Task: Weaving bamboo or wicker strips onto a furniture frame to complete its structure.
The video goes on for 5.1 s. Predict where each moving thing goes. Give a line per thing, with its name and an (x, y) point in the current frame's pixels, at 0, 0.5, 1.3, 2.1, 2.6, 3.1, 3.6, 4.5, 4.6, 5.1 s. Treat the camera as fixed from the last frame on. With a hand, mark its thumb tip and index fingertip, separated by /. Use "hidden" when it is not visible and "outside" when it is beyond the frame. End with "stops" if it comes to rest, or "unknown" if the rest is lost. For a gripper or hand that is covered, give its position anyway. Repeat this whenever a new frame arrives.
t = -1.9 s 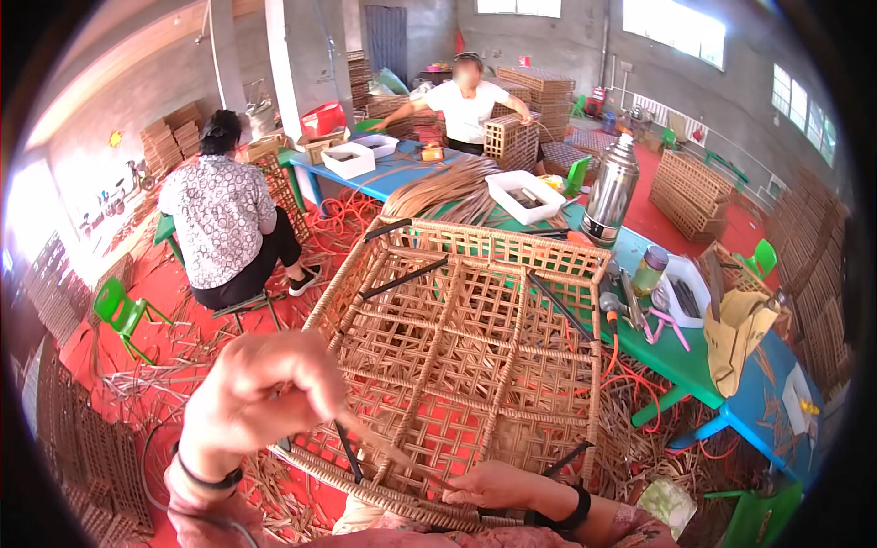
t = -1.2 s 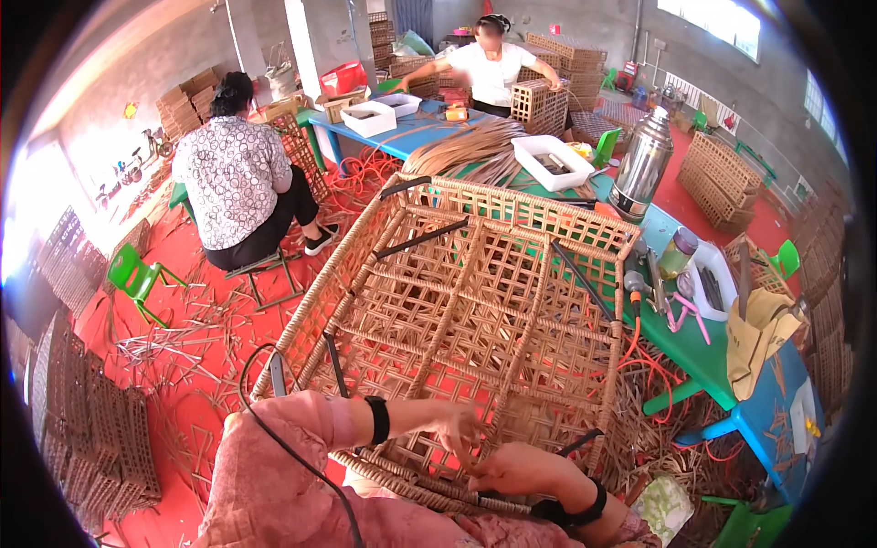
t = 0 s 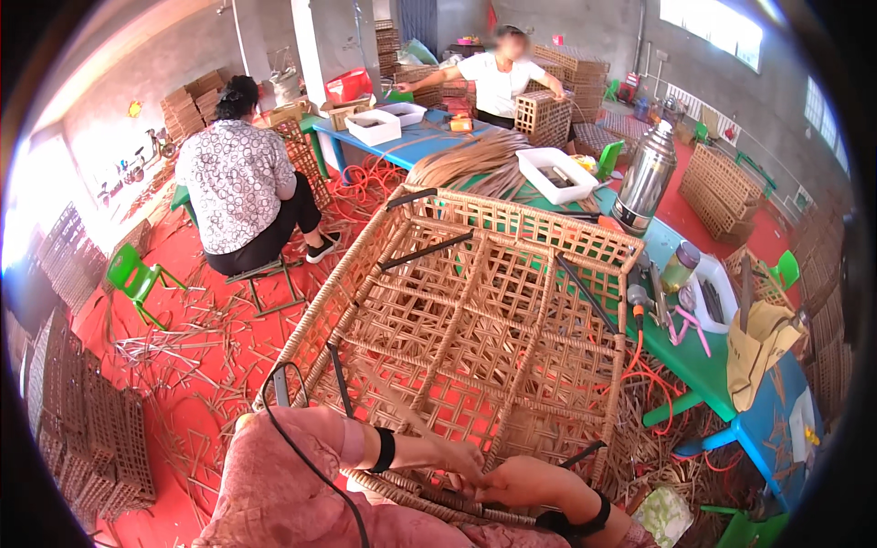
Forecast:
thin brown wicker strip: (408, 415) (463, 489) (524, 515) (506, 472) (506, 492) (556, 443) (542, 458) (505, 475) (504, 474) (531, 472)
left hand: (486, 480)/(475, 484) (486, 485)/(477, 487) (499, 478)/(485, 477) (501, 490)/(487, 491) (495, 485)/(480, 481) stops
right hand: (481, 499)/(485, 490) (475, 486)/(472, 489) (624, 369)/(608, 360) (521, 506)/(529, 495) (533, 493)/(532, 486) (591, 410)/(592, 407) (569, 411)/(559, 415) (502, 466)/(500, 466) (500, 467)/(498, 468) (496, 473)/(495, 478)

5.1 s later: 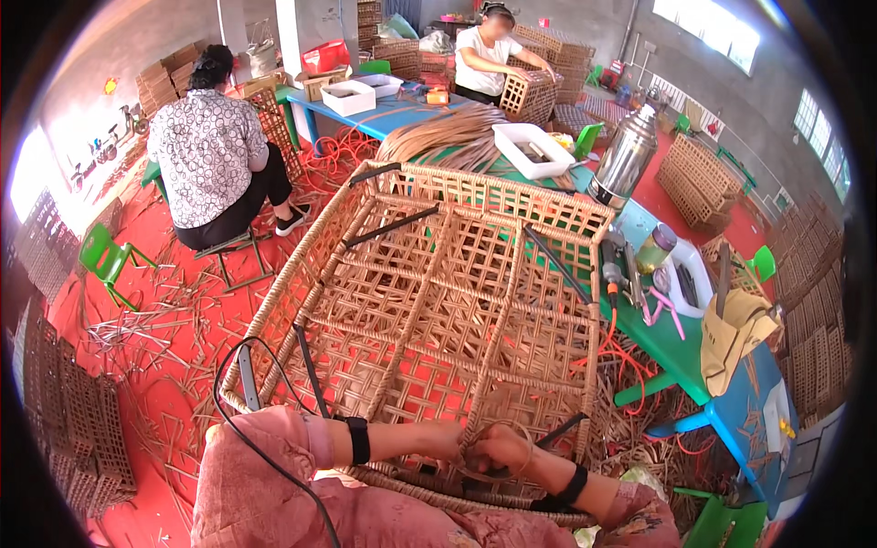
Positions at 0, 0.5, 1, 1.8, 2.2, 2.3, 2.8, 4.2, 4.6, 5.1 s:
thin brown wicker strip: (504, 452) (507, 435) (495, 462) (473, 481) (474, 481) (473, 481) (435, 434) (393, 439) (407, 429) (452, 452)
left hand: (463, 465)/(456, 462) (462, 465)/(455, 463) (463, 470)/(450, 465) (462, 468)/(444, 459) (456, 463)/(444, 460) (450, 462)/(442, 460) (392, 431)/(398, 434) (318, 430)/(321, 434) (353, 397)/(357, 394) (429, 457)/(438, 443)
right hand: (469, 453)/(468, 459) (469, 458)/(470, 466) (478, 468)/(470, 464) (463, 471)/(473, 467) stops

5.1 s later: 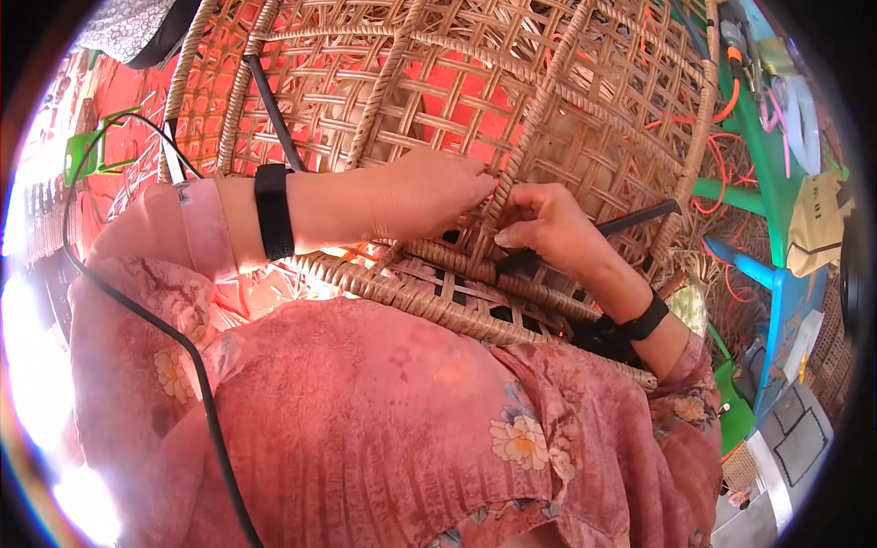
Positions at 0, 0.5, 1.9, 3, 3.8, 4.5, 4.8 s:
thin brown wicker strip: (491, 208) (436, 230) (611, 354) (597, 294) (611, 300) (632, 266) (576, 275)
left hand: (456, 216)/(471, 194) (347, 233)/(353, 219) (479, 238)/(469, 239) (483, 225)/(474, 226) (484, 230)/(483, 231) (486, 247)/(473, 245) (483, 250)/(466, 243)
right hand: (503, 240)/(498, 228) (503, 234)/(501, 226) (513, 235)/(516, 228) (496, 231)/(488, 203) (509, 245)/(494, 198) (521, 222)/(500, 208) (507, 234)/(494, 211)

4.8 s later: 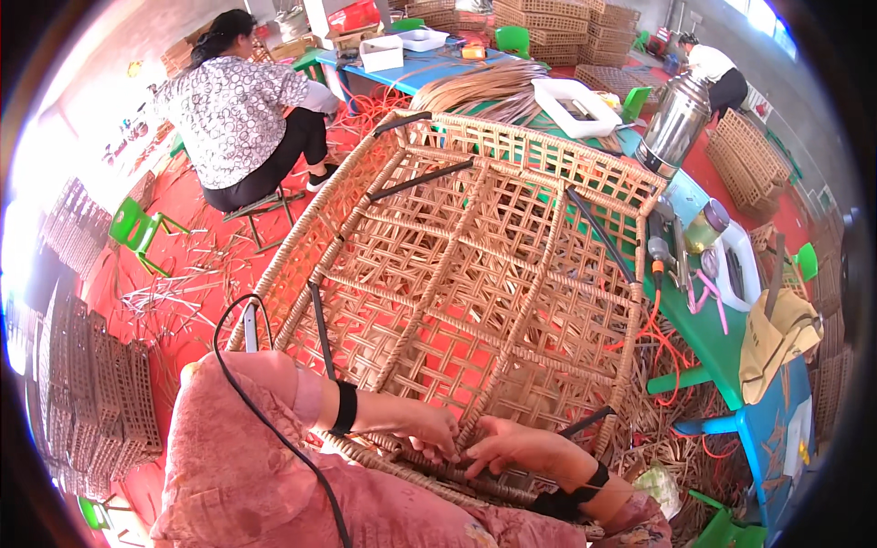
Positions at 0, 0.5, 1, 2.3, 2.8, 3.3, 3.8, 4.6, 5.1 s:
thin brown wicker strip: (528, 477) (503, 477) (471, 444) (435, 459) (439, 464) (549, 520) (552, 522) (564, 505) (483, 473)
left hand: (457, 462)/(445, 457) (457, 458)/(446, 453) (457, 457)/(454, 457) (433, 466)/(427, 463) (444, 470)/(431, 465) (470, 476)/(442, 469) (460, 472)/(449, 470) (462, 476)/(455, 473) (462, 475)/(457, 471)
right hand: (473, 448)/(467, 436) (484, 437)/(462, 445) (470, 438)/(456, 438) (446, 456)/(432, 460) (444, 456)/(430, 461) (459, 457)/(457, 462) (461, 456)/(456, 464) (481, 489)/(482, 480) (479, 491)/(487, 473)

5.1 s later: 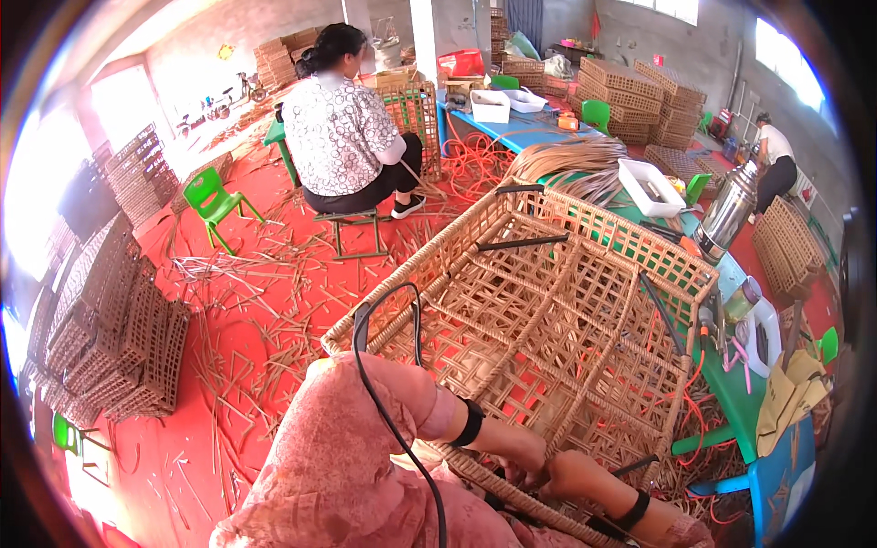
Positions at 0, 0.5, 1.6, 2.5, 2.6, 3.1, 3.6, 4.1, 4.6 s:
thin brown wicker strip: (545, 484) (541, 476) (538, 469) (547, 473) (540, 472) (529, 471) (535, 475) (530, 473) (528, 473)
left hand: (528, 483)/(522, 480) (525, 487)/(522, 481) (524, 486)/(511, 478) (529, 483)/(515, 478) (525, 482)/(512, 476) (520, 483)/(511, 477) (524, 483)/(515, 477) (517, 473)/(511, 460) (506, 470)/(507, 468)
right hand: (541, 499)/(546, 486) (539, 488)/(543, 480) (531, 474)/(548, 470) (545, 477)/(547, 480) (539, 478)/(538, 481) (531, 468)/(529, 480) (534, 467)/(529, 480) (534, 472)/(534, 479) (535, 474)/(542, 485)

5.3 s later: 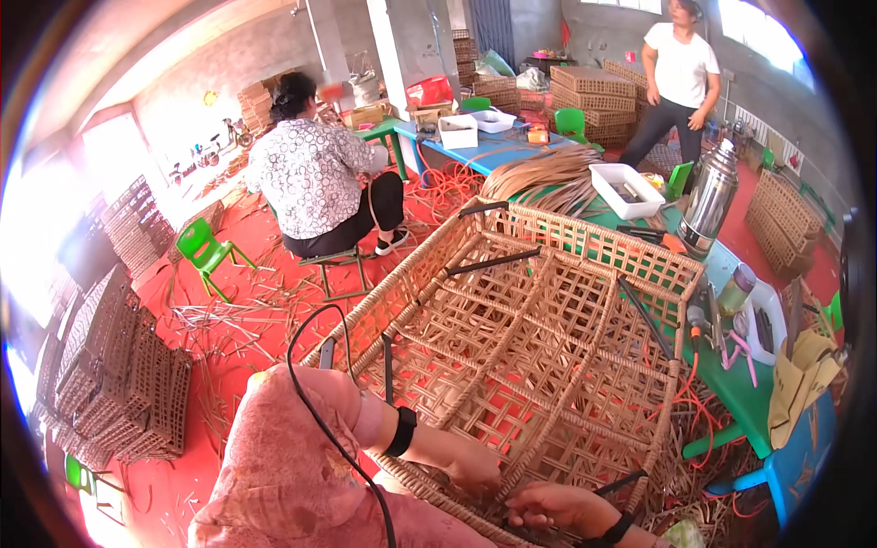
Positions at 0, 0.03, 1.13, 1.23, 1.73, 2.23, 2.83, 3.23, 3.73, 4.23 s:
thin brown wicker strip: (504, 504) (501, 504) (496, 496) (497, 497) (513, 489) (505, 495) (513, 425) (518, 432) (545, 430) (540, 462)
left hand: (472, 499)/(489, 494) (470, 501)/(485, 495) (481, 514)/(464, 503) (484, 515)/(468, 502) (498, 514)/(494, 500) (485, 512)/(471, 492) (404, 502)/(424, 478) (435, 499)/(409, 471) (457, 515)/(438, 487) (521, 469)/(513, 467)
right hand: (510, 502)/(515, 519) (509, 503)/(514, 521) (498, 494)/(500, 516) (494, 492)/(495, 515) (495, 501)/(495, 514) (489, 506)/(490, 517) (486, 501)/(488, 507) (499, 501)/(502, 506) (514, 502)/(515, 504) (521, 509)/(522, 512)

